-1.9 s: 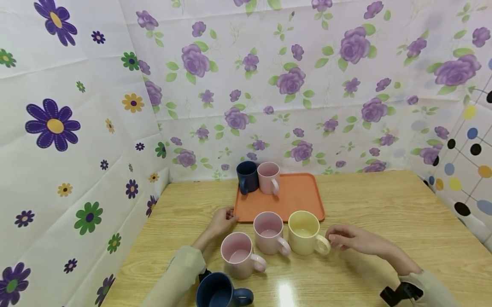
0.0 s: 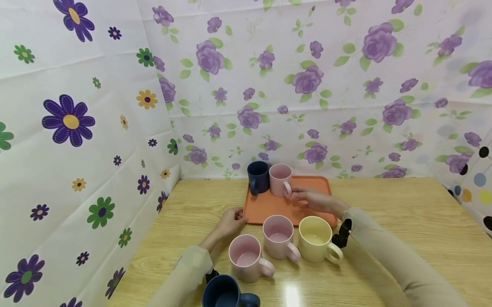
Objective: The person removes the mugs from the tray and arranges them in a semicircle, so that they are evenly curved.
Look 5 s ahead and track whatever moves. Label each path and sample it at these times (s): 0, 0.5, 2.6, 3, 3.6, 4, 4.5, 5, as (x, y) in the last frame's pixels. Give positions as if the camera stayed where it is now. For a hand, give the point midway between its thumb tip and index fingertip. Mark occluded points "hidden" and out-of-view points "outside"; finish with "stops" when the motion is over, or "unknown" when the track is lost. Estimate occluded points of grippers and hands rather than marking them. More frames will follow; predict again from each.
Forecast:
pink mug: (281, 180) (294, 192) (365, 260) (366, 262) (361, 263) stops
right hand: (287, 192) (305, 196) (377, 275) (377, 275) (365, 226) (308, 207) (273, 193) (255, 183)

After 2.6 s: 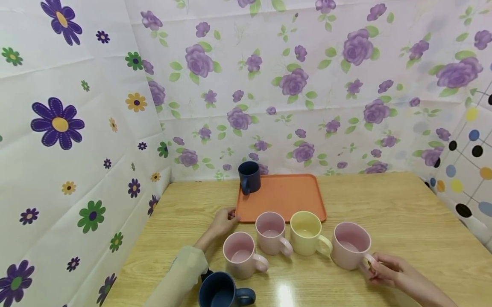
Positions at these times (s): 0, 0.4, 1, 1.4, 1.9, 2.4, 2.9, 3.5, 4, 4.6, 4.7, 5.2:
dark blue mug: (249, 177) (249, 177) (249, 177) (249, 177) (249, 177) (249, 177) (248, 176) (249, 178) (251, 182) (255, 176) (258, 176) (282, 184)
right hand: (363, 263) (363, 264) (350, 217) (298, 203) (264, 191) (247, 183) (244, 178) (244, 183) (248, 182) (255, 182) (260, 182) (290, 196)

